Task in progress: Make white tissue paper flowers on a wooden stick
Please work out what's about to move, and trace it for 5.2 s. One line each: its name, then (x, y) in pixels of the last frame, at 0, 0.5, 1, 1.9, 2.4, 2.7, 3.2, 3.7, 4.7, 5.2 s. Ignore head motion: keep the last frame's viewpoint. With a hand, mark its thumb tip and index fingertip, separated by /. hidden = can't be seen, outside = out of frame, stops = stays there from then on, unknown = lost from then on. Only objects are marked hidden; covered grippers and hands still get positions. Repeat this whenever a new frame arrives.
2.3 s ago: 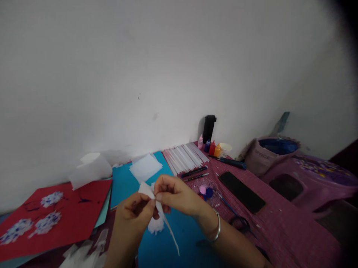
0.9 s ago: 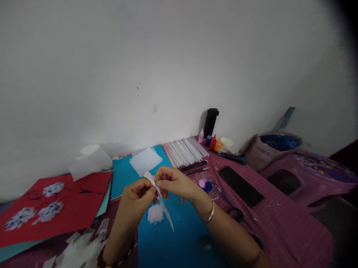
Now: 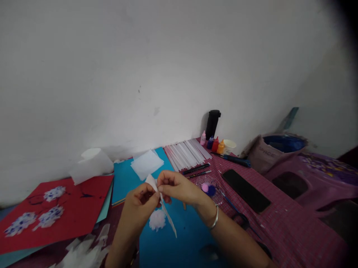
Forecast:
white tissue sheet: (162, 202) (164, 203) (166, 204) (165, 201) (166, 202) (166, 202) (166, 202) (163, 204) (166, 210) (166, 207)

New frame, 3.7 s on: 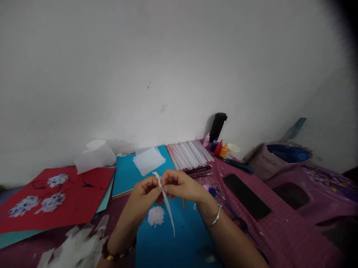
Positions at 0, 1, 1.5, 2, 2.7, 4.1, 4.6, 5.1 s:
white tissue sheet: (166, 199) (168, 206) (168, 203) (171, 200) (162, 203) (167, 187) (147, 197) (149, 195)
left hand: (163, 189)/(161, 192) (161, 190)/(162, 192) (160, 191)/(160, 191) (164, 185)/(161, 194) (164, 183)/(166, 184) (147, 167)/(146, 164) (136, 173)/(135, 167) (128, 175)/(123, 172)
right hand: (162, 189)/(165, 187) (163, 185)/(168, 187) (164, 185)/(168, 185) (165, 186)/(166, 184) (164, 184)/(165, 185) (170, 176)/(170, 170) (170, 186)/(165, 173) (162, 189)/(162, 189)

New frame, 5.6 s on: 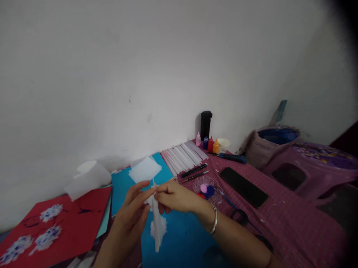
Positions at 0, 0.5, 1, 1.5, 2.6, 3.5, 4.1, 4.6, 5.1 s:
white tissue sheet: (157, 220) (160, 216) (163, 218) (169, 214) (169, 224) (169, 226) (164, 236) (164, 223) (174, 217)
left hand: (149, 204)/(156, 190) (153, 202)/(156, 205) (151, 201)/(158, 194) (153, 206)/(157, 214) (154, 200)/(154, 209) (160, 222)/(155, 227) (155, 221)/(153, 224) (148, 227)/(150, 238) (157, 218)/(154, 231)
right hand: (157, 198)/(160, 209) (160, 197)/(161, 207) (164, 199)/(164, 208) (163, 197)/(165, 202) (155, 208)/(154, 198) (163, 211)/(164, 208) (157, 218)/(160, 209) (163, 207)/(163, 205) (160, 202)/(162, 200)

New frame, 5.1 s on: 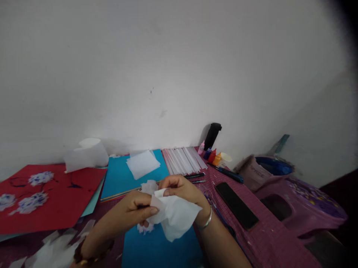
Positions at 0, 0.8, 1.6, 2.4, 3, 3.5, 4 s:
white tissue sheet: (174, 214) (159, 200) (159, 172) (145, 180) (143, 209) (158, 228) (154, 209)
left hand: (157, 210)/(150, 223) (151, 202)/(148, 207) (136, 168)/(150, 174) (128, 178)/(129, 178) (146, 194)/(146, 200) (147, 201)/(149, 206) (149, 190)/(140, 164)
right hand: (164, 195)/(164, 194) (169, 189)/(167, 188) (176, 177)/(172, 181) (160, 192)/(169, 196) (149, 213)/(145, 179) (150, 214)/(146, 197) (160, 182)/(162, 187)

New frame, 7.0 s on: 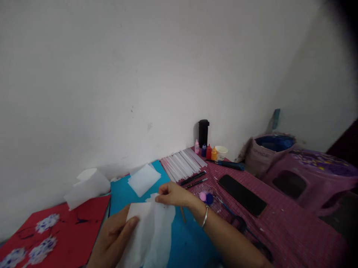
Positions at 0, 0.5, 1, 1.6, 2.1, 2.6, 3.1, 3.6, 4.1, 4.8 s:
white tissue sheet: (147, 232) (157, 230) (145, 223) (140, 219) (121, 229) (101, 239) (78, 251) outside outside outside
thin white tissue ply: (167, 223) (180, 222) (168, 200) (168, 193) (171, 190) (144, 182) (139, 184) (145, 188) stops
right hand: (156, 200)/(162, 202) (156, 199)/(162, 203) (166, 177)/(170, 183) (174, 167)/(177, 173) (183, 161)/(186, 166) (147, 158)/(150, 160) (136, 169)/(135, 166) (168, 258)/(173, 244) outside outside

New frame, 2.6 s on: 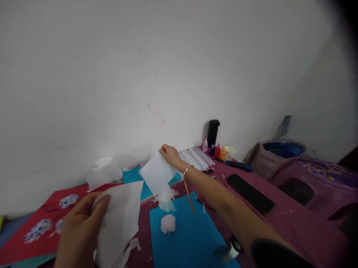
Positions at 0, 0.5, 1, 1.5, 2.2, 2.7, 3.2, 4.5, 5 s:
white tissue sheet: (130, 212) (111, 219) (186, 254) outside outside outside outside outside outside
right hand: (162, 150)/(163, 153) (150, 160)/(149, 157) (193, 231)/(194, 222) outside/(197, 260) (200, 263)/(199, 262) (200, 265)/(200, 263) (202, 267)/(202, 263) outside outside/(199, 267)

